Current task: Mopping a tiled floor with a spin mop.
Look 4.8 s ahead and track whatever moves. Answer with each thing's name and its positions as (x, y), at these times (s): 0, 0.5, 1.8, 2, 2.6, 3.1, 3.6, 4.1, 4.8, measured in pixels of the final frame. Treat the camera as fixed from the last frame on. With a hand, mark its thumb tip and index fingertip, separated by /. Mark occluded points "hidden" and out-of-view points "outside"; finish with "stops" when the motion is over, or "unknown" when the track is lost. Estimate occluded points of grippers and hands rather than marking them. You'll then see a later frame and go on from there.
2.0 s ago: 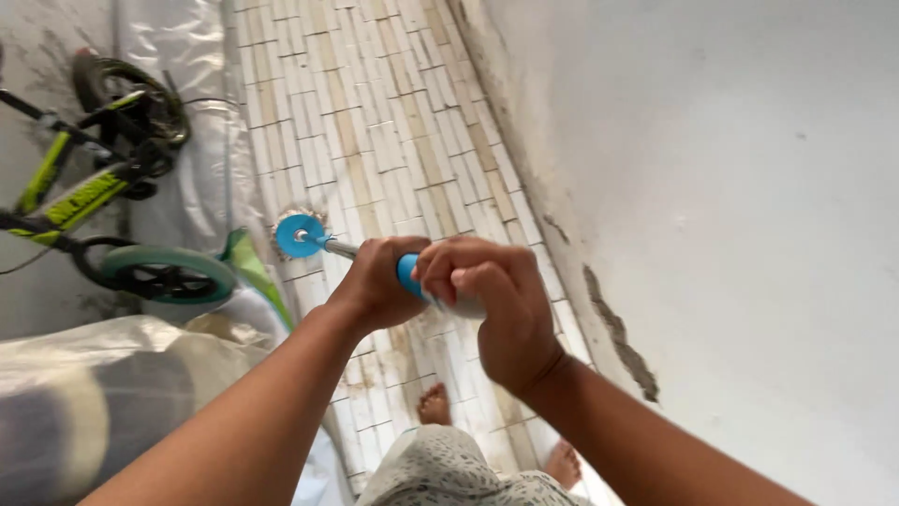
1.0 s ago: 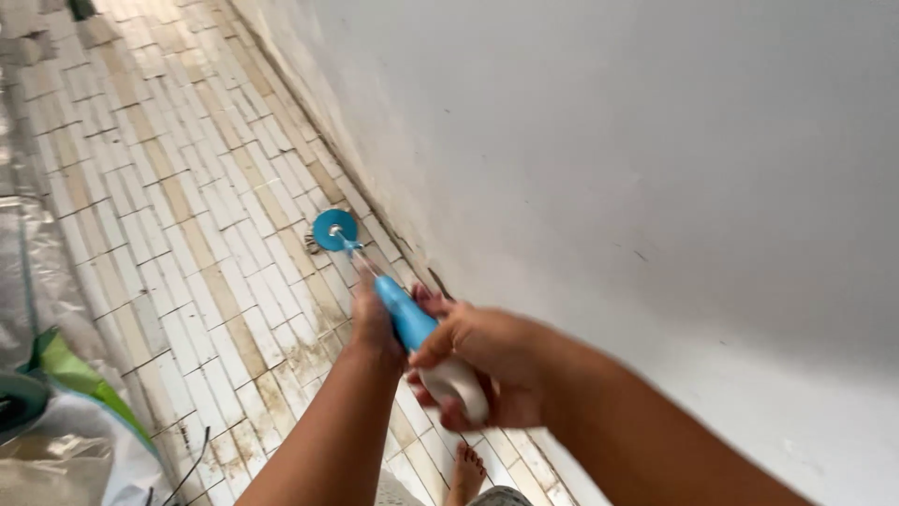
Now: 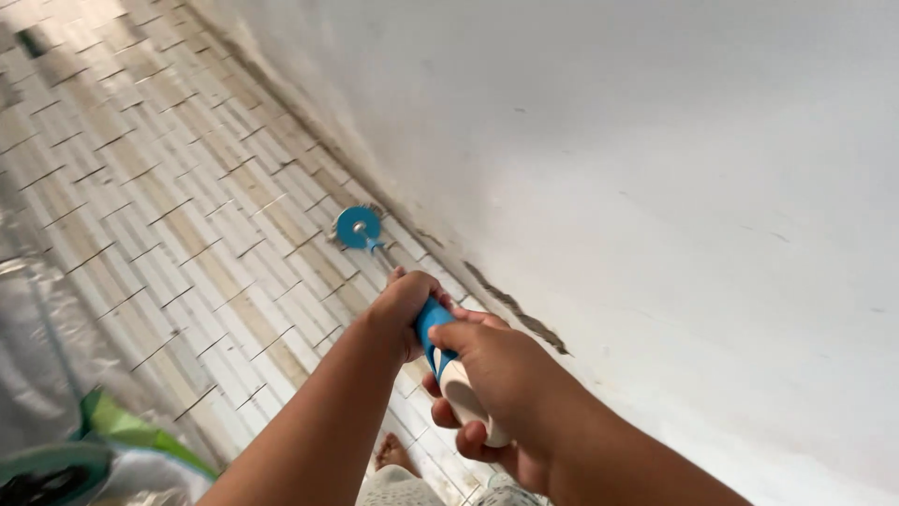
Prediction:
blue spin mop with metal pole: (431, 318) (544, 315) (441, 166) (345, 225) (219, 233) (330, 154) (290, 171) (231, 221) (305, 173)
left hand: (446, 283)/(409, 261) (530, 271)/(529, 274) (446, 195)/(450, 202) (370, 260)/(370, 251) (276, 247)/(284, 230) (411, 176)/(394, 195) (348, 198)/(340, 227) (285, 241)/(278, 261) (348, 206)/(349, 219)
right hand: (448, 328)/(449, 327) (584, 333)/(590, 357) (578, 28)/(579, 74) (463, 128)/(452, 163) (273, 58)/(248, 165) outside outside/(355, 2) outside/(293, 66) outside/(348, 11)

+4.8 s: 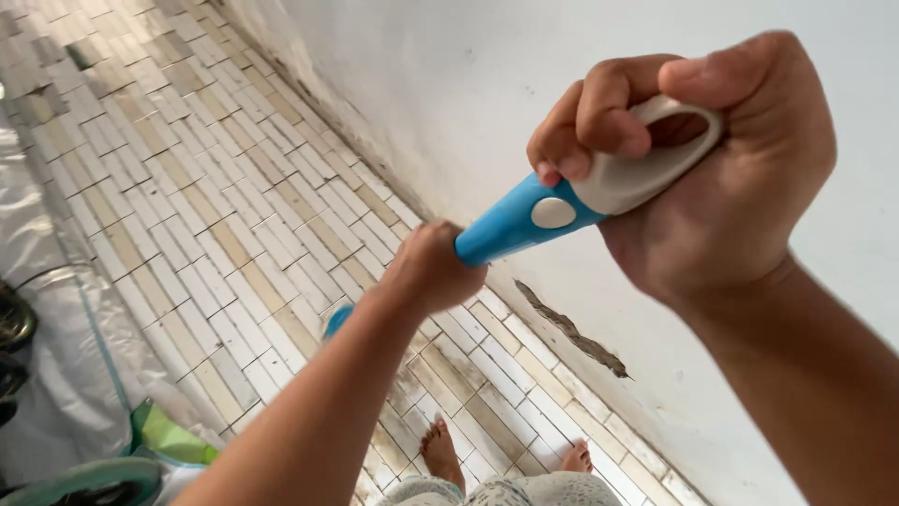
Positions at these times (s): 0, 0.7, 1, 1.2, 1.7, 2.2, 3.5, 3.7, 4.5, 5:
blue spin mop with metal pole: (472, 246) (617, 339) (599, 342) (579, 329) (517, 264) (620, 264) (570, 275) (491, 267) (664, 291) (388, 305)
left hand: (471, 259)/(468, 271) (578, 341)/(585, 337) (569, 351)/(571, 342) (555, 337)/(558, 327) (508, 287)/(516, 282) (602, 288)/(615, 282) (552, 308)/(541, 302) (478, 291)/(477, 290) (645, 300)/(632, 307) (391, 326)/(395, 321)
right hand: (700, 70)/(658, 124) (828, 367)/(787, 402) (771, 378)/(735, 411) (720, 365)/(692, 396) (614, 250)/(592, 275) (855, 223)/(804, 249) (762, 223)/(728, 254) (612, 240)/(588, 260) outside (482, 287)/(463, 297)

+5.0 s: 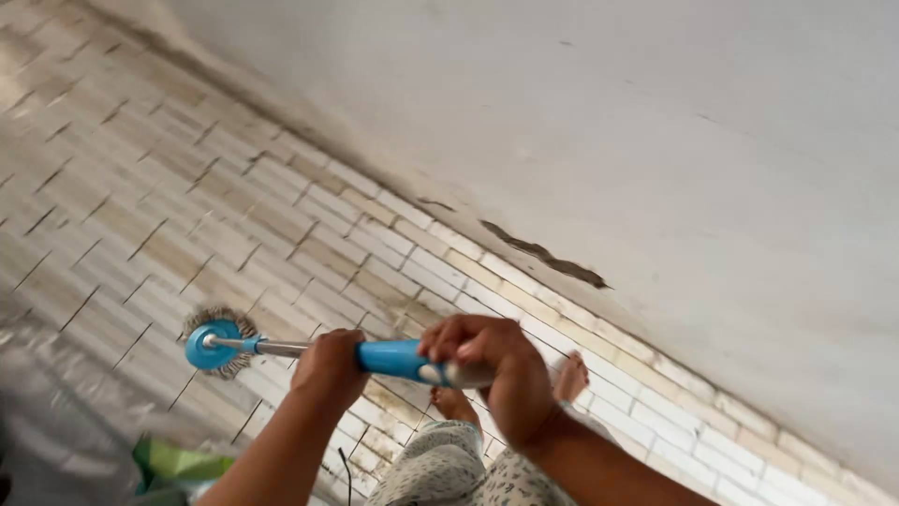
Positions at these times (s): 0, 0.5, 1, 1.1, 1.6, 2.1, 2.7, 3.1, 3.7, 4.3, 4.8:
blue spin mop with metal pole: (368, 356) (556, 257) (422, 309) (371, 333) (471, 312) (554, 339) (534, 379) (677, 292) (533, 352) (827, 404) (667, 326)
left hand: (375, 355)/(377, 346) (556, 271)/(551, 270) (439, 320)/(437, 314) (395, 339)/(393, 330) (486, 314)/(470, 313) (551, 328)/(550, 327) (502, 374)/(514, 363) (625, 293)/(638, 284) (510, 348)/(511, 344) (755, 402)/(758, 387) (615, 309)/(611, 313)
right hand: (487, 333)/(467, 352) (890, 84)/(853, 168) (595, 193)/(579, 248) (510, 242)/(503, 294) (674, 190)/(668, 243) (860, 191)/(838, 260) (737, 317)/(731, 365) outside (723, 374)/(689, 415) outside outside/(888, 452)

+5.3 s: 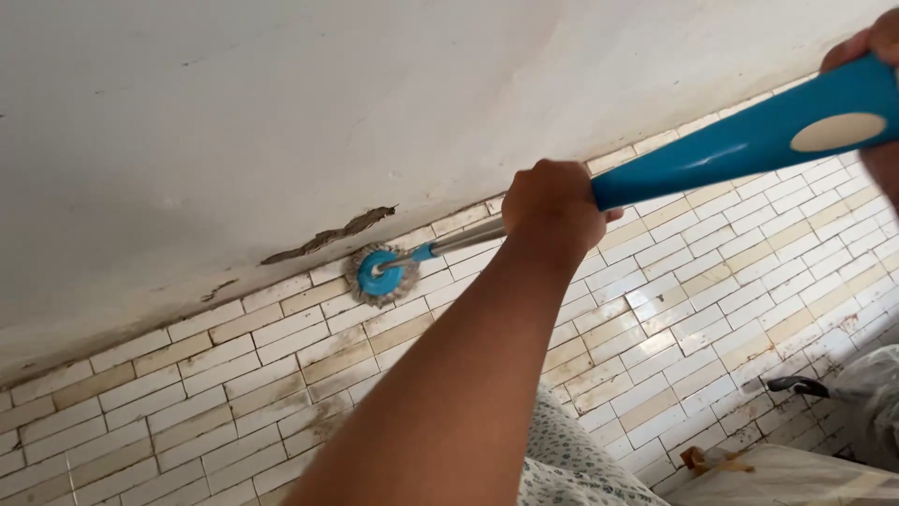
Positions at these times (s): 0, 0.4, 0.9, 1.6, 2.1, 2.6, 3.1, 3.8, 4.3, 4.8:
blue spin mop with metal pole: (605, 190) (356, 292) (441, 225) (431, 209) (305, 275) (447, 187) (290, 322) (418, 193) (318, 276) (313, 214)
left hand: (615, 216)/(577, 212) (377, 306)/(354, 296) (456, 244)/(431, 233) (443, 229)/(425, 233) (334, 283)/(314, 286) (462, 205)/(458, 210) (325, 333)/(309, 325) (437, 209)/(438, 218) (359, 288)/(344, 288) (334, 225)/(344, 236)

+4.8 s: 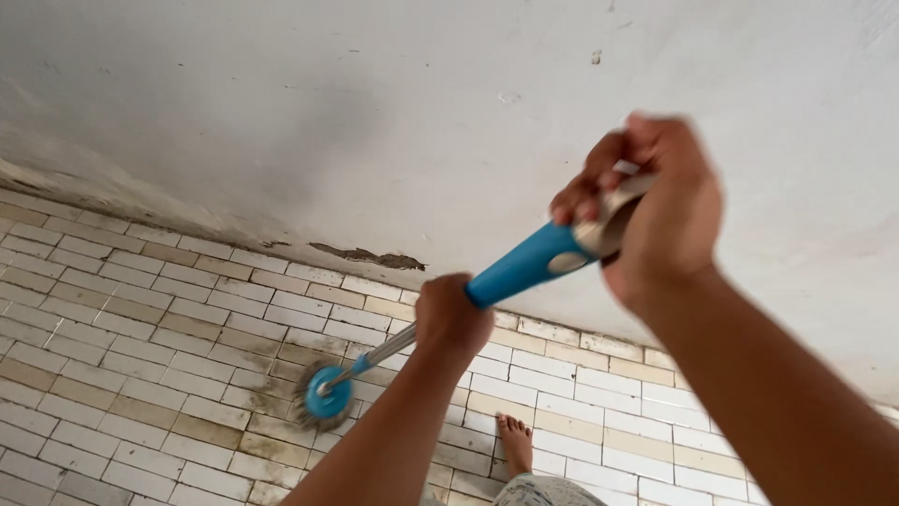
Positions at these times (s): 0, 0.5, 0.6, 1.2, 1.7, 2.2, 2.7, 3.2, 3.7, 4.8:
blue spin mop with metal pole: (480, 291) (438, 331) (394, 366) (480, 308) (331, 455) outside outside outside outside outside
left hand: (478, 296)/(480, 309) (446, 337)/(441, 335) (407, 364)/(403, 366) (505, 299)/(491, 322) (353, 440)/(353, 429) (345, 476)/(324, 465) outside outside (221, 471)/(231, 454) outside
right hand: (641, 121)/(632, 167) (574, 198)/(568, 217) (514, 252)/(512, 278) (675, 37)/(655, 111) (423, 326)/(415, 365) (377, 380)/(379, 445) (481, 502)/outside outside outside outside

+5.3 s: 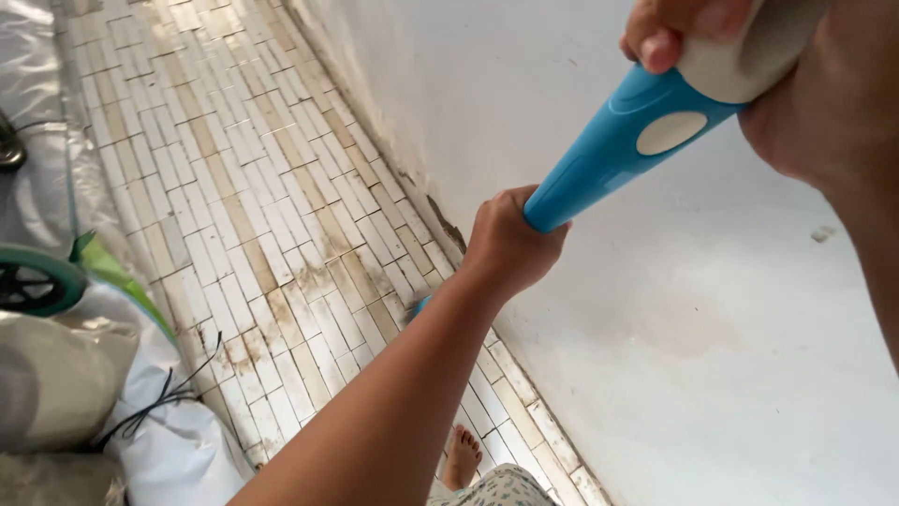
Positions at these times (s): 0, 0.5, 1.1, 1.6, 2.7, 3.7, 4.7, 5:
blue spin mop with metal pole: (545, 212) (476, 263) (233, 380) (362, 328) (431, 400) (432, 275) (614, 439) (736, 447)
left hand: (555, 222)/(555, 222) (468, 281)/(495, 268) (302, 374)/(304, 359) (421, 332)/(404, 327) (439, 415)/(441, 405) (456, 284)/(460, 288) (575, 418)/(589, 407) (672, 426)/(694, 420)
right hand: outside/(729, 96) (751, 117)/(675, 185) (285, 279)/(286, 345) (469, 197)/(445, 273) (569, 336)/(547, 384) (601, 60)/(569, 180) (854, 432)/outside outside

